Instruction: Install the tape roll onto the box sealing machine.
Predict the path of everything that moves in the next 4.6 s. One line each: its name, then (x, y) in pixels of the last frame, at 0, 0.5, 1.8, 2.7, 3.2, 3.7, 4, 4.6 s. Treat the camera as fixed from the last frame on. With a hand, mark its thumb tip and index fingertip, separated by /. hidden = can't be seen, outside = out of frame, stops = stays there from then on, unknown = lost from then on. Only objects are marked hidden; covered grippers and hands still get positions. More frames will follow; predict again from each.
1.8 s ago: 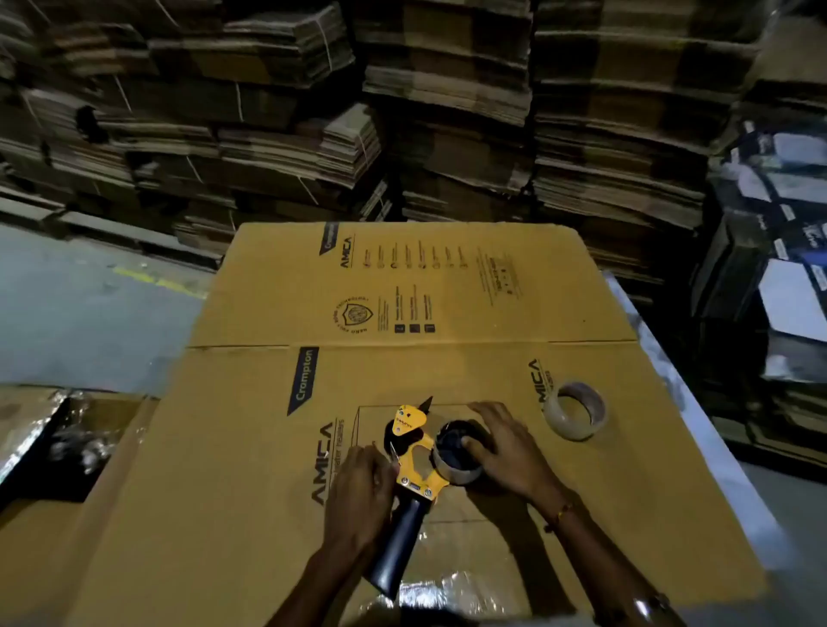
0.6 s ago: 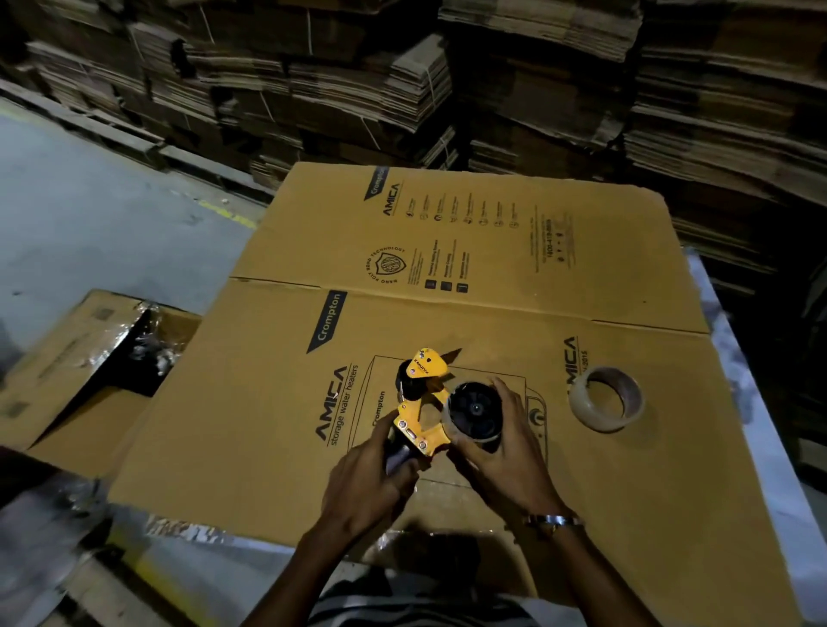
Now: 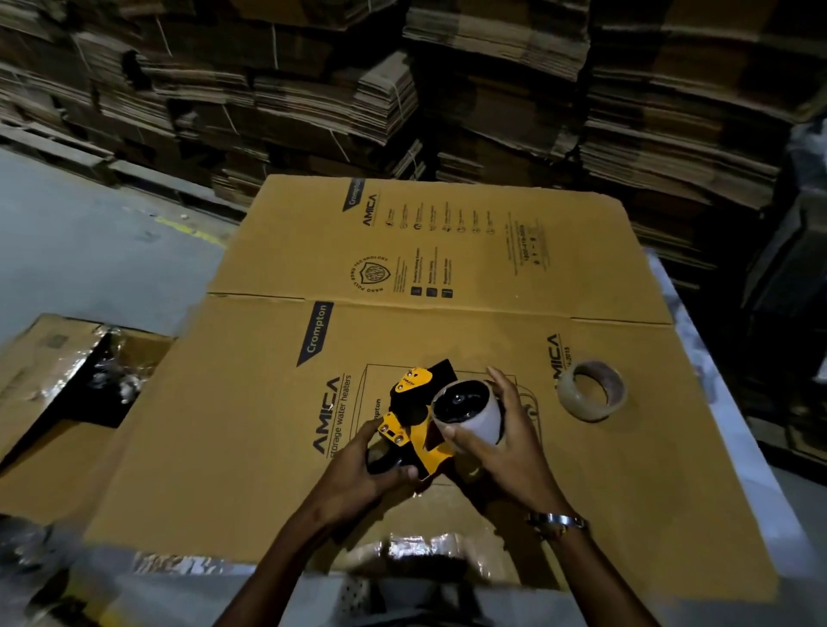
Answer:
yellow and black tape dispenser: (416, 428) (389, 428) (403, 387) (400, 410) (396, 435) (401, 416) stops
nearly empty tape roll: (467, 412) (433, 444) (444, 408) (436, 440) (432, 453) (430, 438) stops
left hand: (415, 476)/(397, 419) (376, 486)/(366, 427) (382, 403)/(382, 365) (369, 408)/(376, 376) (438, 495)/(412, 415) (437, 480)/(414, 400) (440, 481)/(419, 406) (438, 479)/(419, 411)
right hand: (449, 432)/(489, 363) (409, 463)/(459, 399) (431, 438)/(453, 375) (427, 458)/(446, 398) (415, 483)/(449, 405) (412, 467)/(439, 409) stops

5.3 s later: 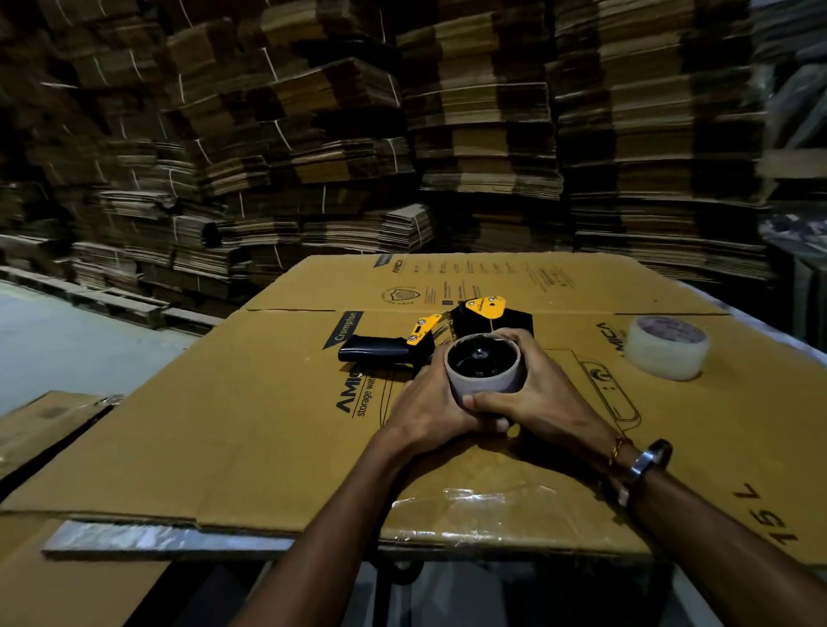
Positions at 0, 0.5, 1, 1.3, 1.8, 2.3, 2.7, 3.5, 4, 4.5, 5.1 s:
right hand: (464, 402)/(486, 337) (455, 398)/(485, 336) (468, 392)/(485, 343) (467, 382)/(486, 339) (464, 393)/(490, 331) (462, 404)/(493, 337) (466, 404)/(495, 340) (468, 400)/(494, 340) (457, 391)/(494, 337) (470, 399)/(487, 342) (457, 402)/(488, 341)

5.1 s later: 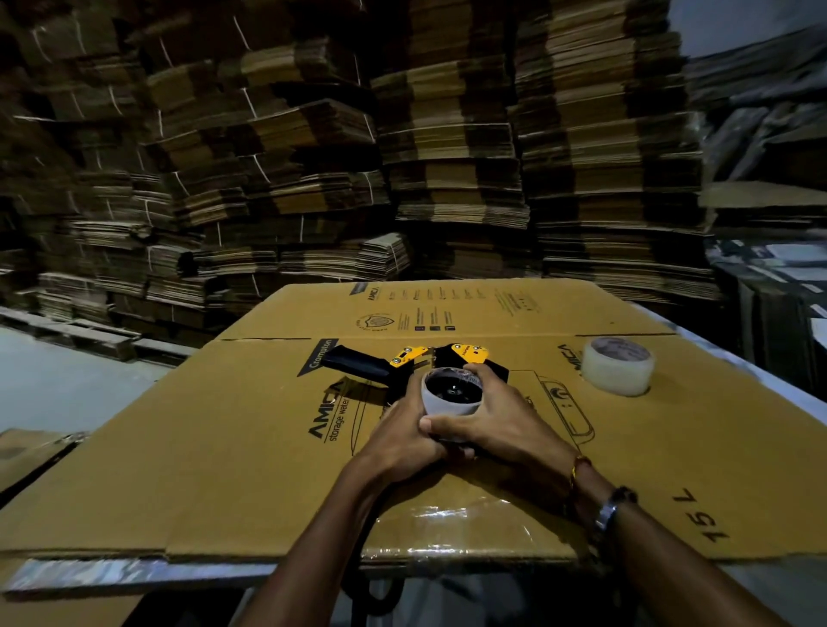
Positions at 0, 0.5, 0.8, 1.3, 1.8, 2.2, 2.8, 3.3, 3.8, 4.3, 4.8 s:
right hand: (422, 423)/(452, 364) (430, 431)/(453, 363) (432, 428)/(455, 365) (434, 428)/(445, 363) (437, 424)/(452, 367) (440, 421)/(451, 368) (432, 428)/(449, 367) (442, 421)/(445, 364) (443, 426)/(453, 363) (443, 423)/(439, 356) (440, 417)/(444, 356)

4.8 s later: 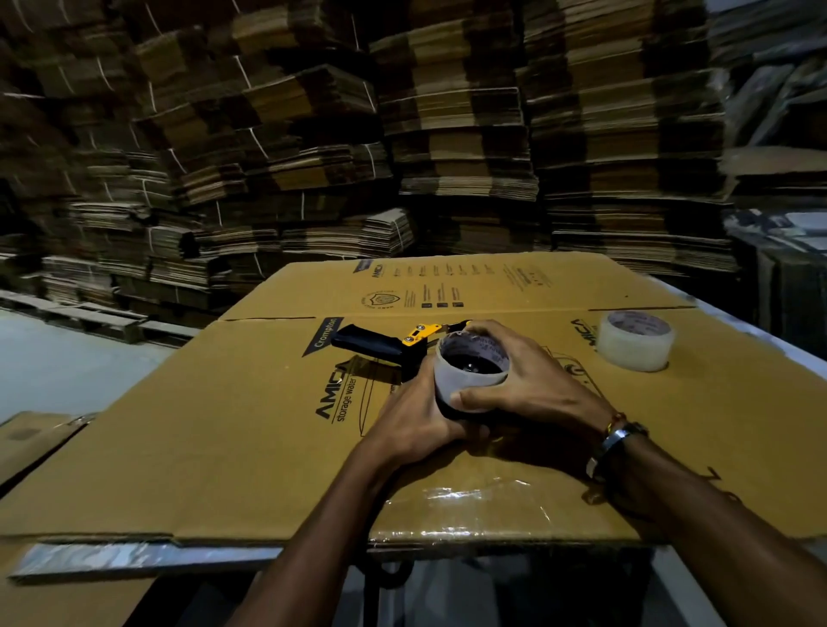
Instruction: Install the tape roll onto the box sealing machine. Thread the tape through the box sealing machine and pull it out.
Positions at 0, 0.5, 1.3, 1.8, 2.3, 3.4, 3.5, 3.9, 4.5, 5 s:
nearly empty tape roll: (470, 368) (509, 322) (625, 404) stops
fuller clear tape roll: (636, 340) (636, 340) (636, 340) (628, 327) (568, 283) (474, 347) stops
left hand: (489, 433)/(456, 345) (493, 433)/(456, 357) (498, 419)/(452, 345) (496, 416)/(453, 342) (492, 408)/(450, 340) (485, 411)/(460, 350) (484, 412)/(461, 351) (485, 413)/(462, 353) (482, 411)/(465, 360) (475, 412)/(463, 368)
right hand: (452, 397)/(455, 333) (495, 327)/(503, 293) (648, 334)/(678, 307) (633, 323)/(629, 335) (616, 247)/(561, 270) (457, 392)/(492, 311) (456, 394)/(490, 310) (455, 392)/(488, 311) (445, 386)/(493, 313) (448, 385)/(487, 317)

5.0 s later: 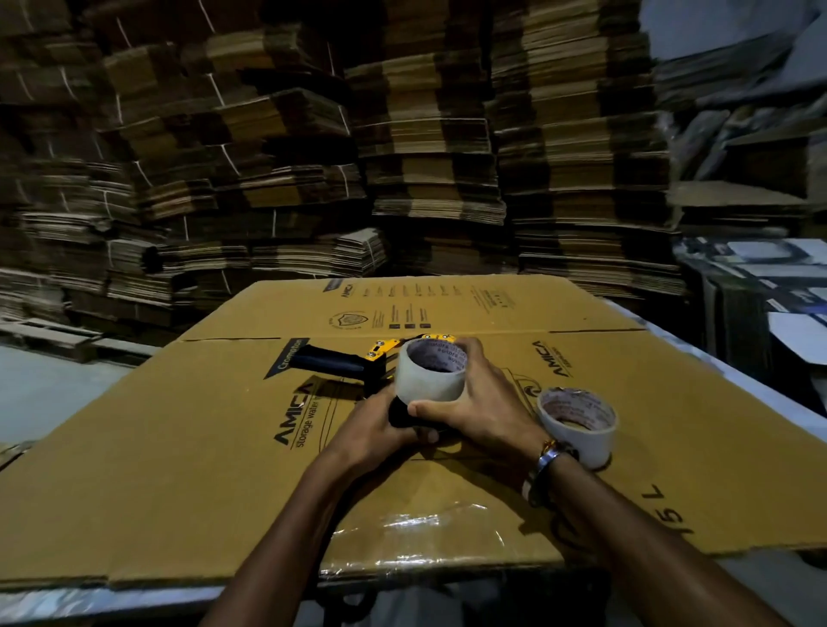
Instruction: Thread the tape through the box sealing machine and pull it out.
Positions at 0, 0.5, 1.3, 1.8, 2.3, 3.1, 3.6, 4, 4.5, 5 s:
left hand: (436, 435)/(426, 391) (433, 424)/(414, 407) (434, 422)/(417, 393) (444, 426)/(416, 388) (446, 426)/(426, 393) (436, 428)/(419, 394) (439, 435)/(415, 391) (436, 429)/(425, 395) (435, 427)/(419, 394) (434, 430)/(420, 402)
right hand: (409, 408)/(449, 341) (401, 408)/(453, 345) (407, 407)/(447, 338) (406, 409)/(439, 337) (400, 412)/(442, 348) (404, 407)/(434, 344) (402, 412)/(434, 347) stops

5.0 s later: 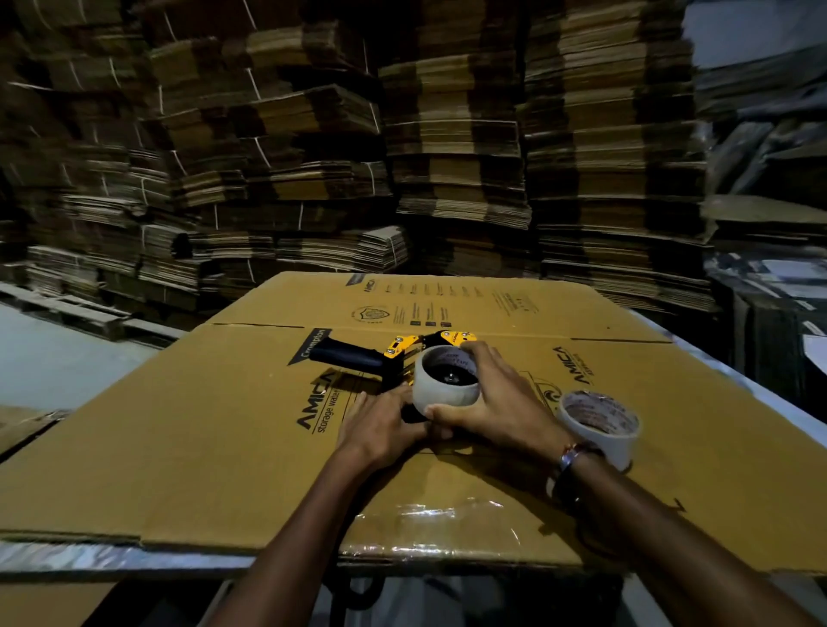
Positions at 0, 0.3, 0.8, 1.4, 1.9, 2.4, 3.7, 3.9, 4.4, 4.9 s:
fuller clear tape roll: (447, 379) (450, 380) (449, 383) (449, 383) (448, 384) (448, 386) (445, 394) (447, 395) (448, 398) (451, 392)
left hand: (453, 425)/(439, 398) (455, 426)/(434, 397) (453, 433)/(422, 384) (454, 428)/(426, 386) (459, 436)/(438, 360) (455, 442)/(440, 362) (459, 443)/(446, 370) (462, 445)/(448, 359) (453, 427)/(431, 357) (471, 420)/(426, 360)
right hand: (428, 409)/(453, 347) (431, 406)/(459, 349) (434, 415)/(449, 350) (437, 408)/(448, 353) (435, 412)/(450, 351) (429, 424)/(452, 345) (430, 428)/(449, 361) (430, 426)/(455, 355) (462, 414)/(481, 387) (470, 405)/(486, 389)

